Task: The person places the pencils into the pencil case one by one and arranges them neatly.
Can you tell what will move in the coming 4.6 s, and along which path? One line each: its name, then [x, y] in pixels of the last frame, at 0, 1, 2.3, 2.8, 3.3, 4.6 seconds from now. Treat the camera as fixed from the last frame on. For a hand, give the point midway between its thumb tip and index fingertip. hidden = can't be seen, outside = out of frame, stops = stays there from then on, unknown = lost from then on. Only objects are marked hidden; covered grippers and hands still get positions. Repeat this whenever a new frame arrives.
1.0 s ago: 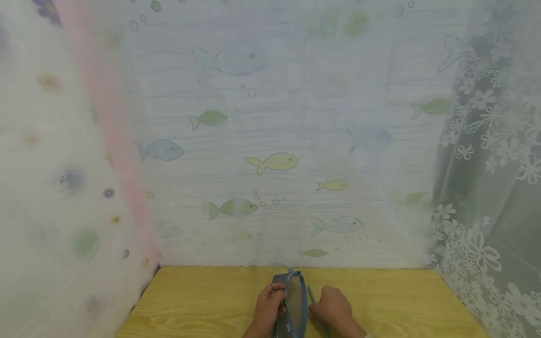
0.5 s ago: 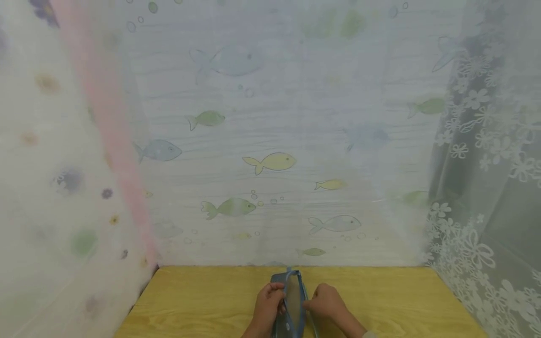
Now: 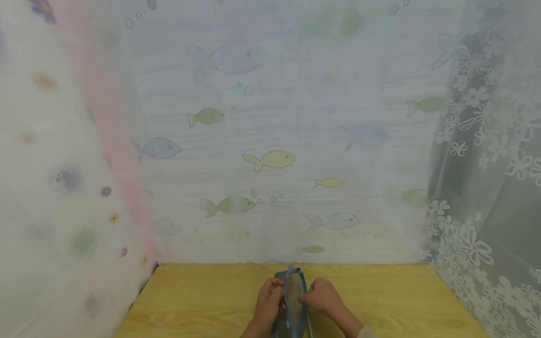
green pencil: [307, 310] [300, 303] [290, 308] hidden hidden hidden
left hand: [282, 287] [284, 289] [285, 289] [285, 289] [284, 289] [298, 296]
right hand: [305, 300] [297, 293] [294, 298] [300, 298] [303, 299] [319, 303]

